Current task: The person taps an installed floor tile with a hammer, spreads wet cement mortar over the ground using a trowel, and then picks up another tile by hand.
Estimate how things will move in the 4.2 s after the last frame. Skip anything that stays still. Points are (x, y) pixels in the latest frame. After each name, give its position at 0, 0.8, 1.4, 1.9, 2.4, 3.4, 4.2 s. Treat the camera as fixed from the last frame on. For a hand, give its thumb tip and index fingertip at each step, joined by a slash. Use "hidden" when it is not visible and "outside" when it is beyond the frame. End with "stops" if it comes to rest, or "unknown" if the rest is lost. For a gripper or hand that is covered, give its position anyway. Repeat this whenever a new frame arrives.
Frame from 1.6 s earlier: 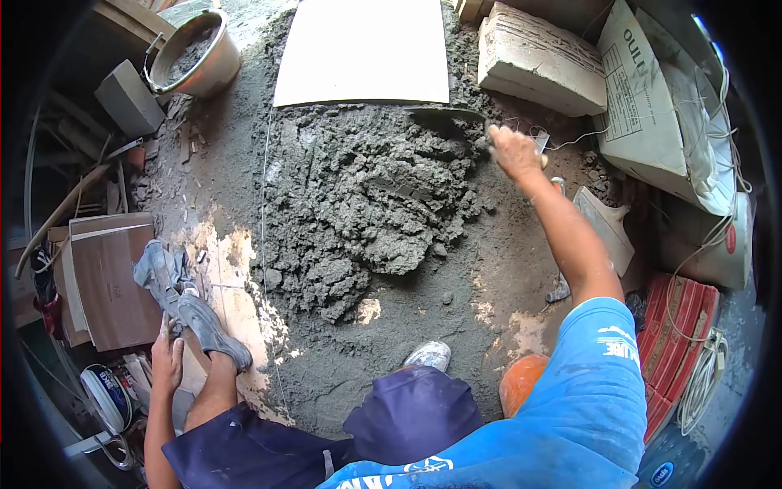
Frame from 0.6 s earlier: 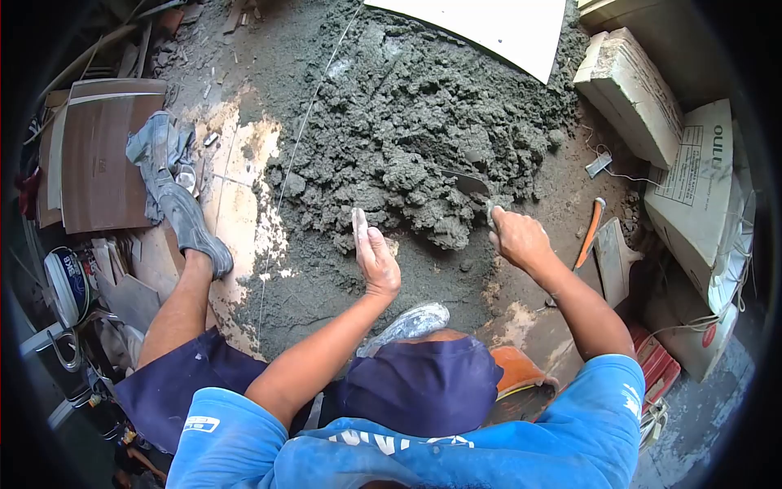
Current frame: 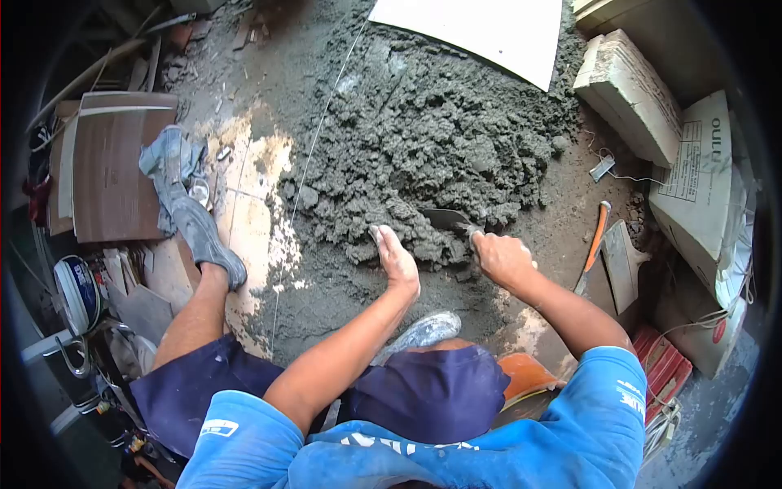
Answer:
steel trowel with wooden handle: (452, 221) (469, 156) (401, 82) (347, 35) (300, 125) (356, 188) (482, 107)
left hand: (380, 226)/(374, 226) (367, 215)/(372, 224) (260, 136)/(258, 135) (212, 156)/(216, 128) (82, 358)/(117, 292) (262, 409)/(276, 386) (305, 418)/(306, 398)
right hand: (483, 247)/(486, 241) (500, 207)/(501, 202) (429, 97)/(442, 113) (377, 26)/(393, 31) (308, 131)/(322, 131) (362, 227)/(388, 233) (501, 135)/(517, 141)

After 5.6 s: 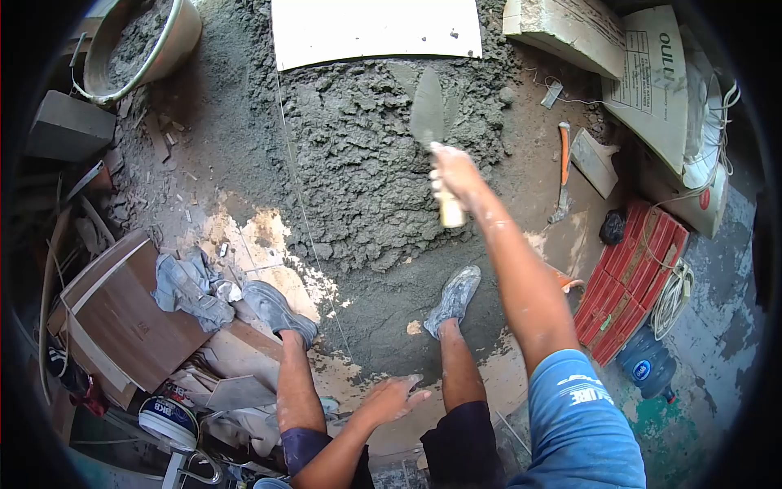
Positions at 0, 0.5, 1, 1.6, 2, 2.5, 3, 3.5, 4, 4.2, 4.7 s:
steel trowel with wooden handle: (429, 122) (348, 128) (424, 114) (407, 78) (444, 84) (346, 71) (426, 92) (458, 107) (417, 193) (422, 187) (347, 184)
right hand: (435, 148)/(433, 163) (351, 153)/(355, 170) (427, 141)/(437, 148) (412, 98)/(412, 119) (452, 109)/(453, 125) (382, 90)/(398, 77) (447, 114)/(464, 116) (472, 133)/(485, 135) (435, 212)/(443, 226) (438, 216)/(447, 226) (375, 193)/(389, 189)

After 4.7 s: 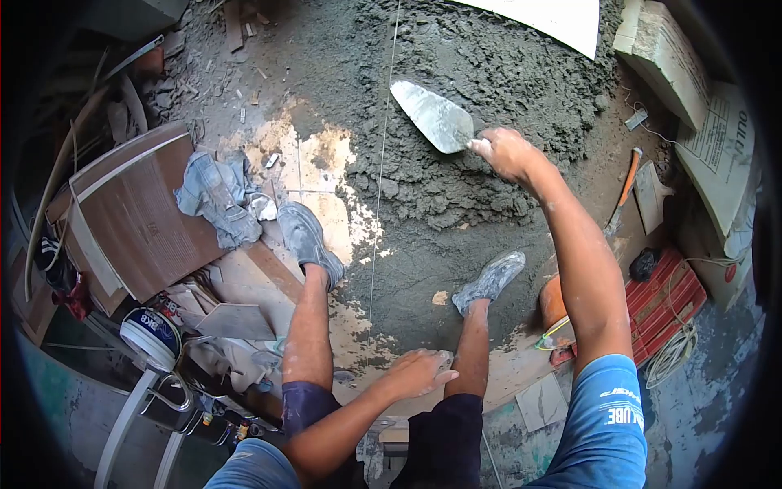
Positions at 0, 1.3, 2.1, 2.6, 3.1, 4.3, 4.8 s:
steel trowel with wooden handle: (445, 125) (506, 78) (474, 151) (423, 134) (566, 138) (605, 110) (553, 196)
left hand: (456, 374)/(444, 358) (457, 379)/(442, 366) (452, 379)/(442, 364) (440, 388)/(430, 372) (436, 384)/(424, 367) (377, 404)/(353, 378) (360, 402)/(339, 375)
right hand: (474, 143)/(484, 145) (535, 107)/(548, 107) (497, 190)/(506, 179) (391, 185)/(410, 182) (520, 158)/(530, 166) (577, 138)/(580, 139) (537, 231)/(546, 228)

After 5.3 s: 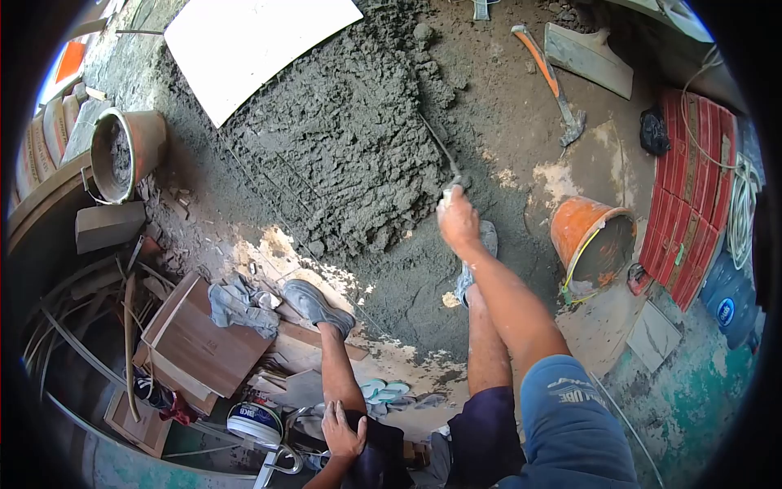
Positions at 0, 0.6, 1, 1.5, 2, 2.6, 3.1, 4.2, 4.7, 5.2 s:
steel trowel with wooden handle: (445, 153) (401, 106) (396, 90) (400, 101) (415, 129) (429, 205) (336, 83) (348, 42) (325, 123) (310, 201)
right hand: (440, 202)/(453, 195) (403, 151)/(418, 142) (396, 139)/(407, 131) (427, 147)/(430, 133) (458, 155)/(454, 138) (465, 192)/(457, 179) (363, 89)/(385, 77) (359, 30)/(378, 17) (345, 120)/(364, 108) (316, 215)/(324, 216)

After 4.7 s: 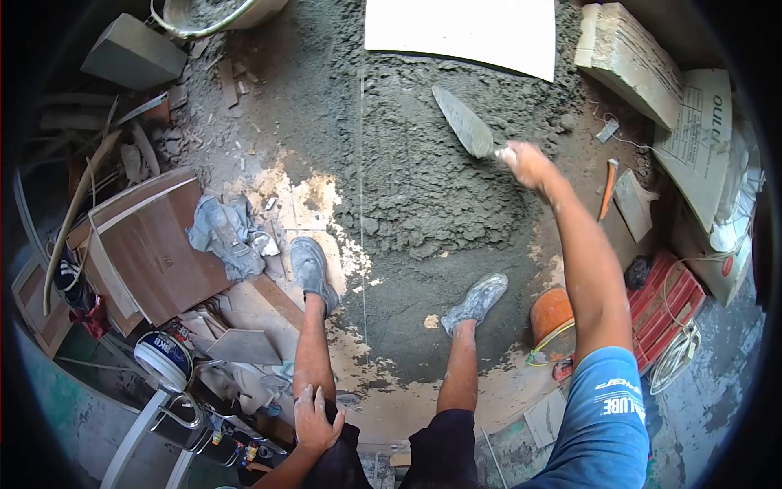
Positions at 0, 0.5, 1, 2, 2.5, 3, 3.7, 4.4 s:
steel trowel with wooden handle: (473, 133) (445, 198) (355, 142) (395, 201) (490, 179) (464, 213) (388, 203) (395, 187)
right hand: (500, 150)/(509, 148) (448, 215)/(447, 219) (342, 193)/(362, 193) (363, 241)/(374, 242) (469, 205)/(465, 210) (440, 242)/(436, 246) (371, 242)/(374, 245) (373, 221)/(374, 227)

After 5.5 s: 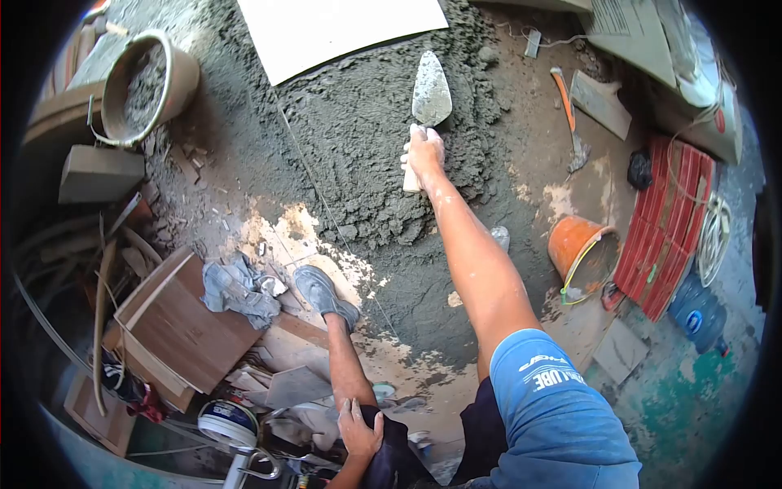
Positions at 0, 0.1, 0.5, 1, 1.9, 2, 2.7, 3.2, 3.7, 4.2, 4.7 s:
steel trowel with wooden handle: (430, 103) (444, 114) (480, 175) (471, 163) (573, 209) (627, 245) (647, 430) (601, 384) (625, 383) (606, 420) (569, 449)
left hand: (380, 415)/(353, 400) (380, 415)/(353, 400) (382, 415)/(357, 399) (385, 412)/(359, 396) (366, 437)/(333, 419) (361, 448)/(329, 428) outside outside outside outside outside
right hand: (414, 126)/(413, 136) (425, 136)/(421, 145) (464, 196)/(457, 202) (462, 188)/(454, 196) (558, 272)/(565, 255) (598, 306)/(604, 279) (609, 439)/(612, 432) (586, 401)/(582, 397) (612, 405)/(604, 406) (600, 435)/(594, 426) (521, 487)/(525, 480)

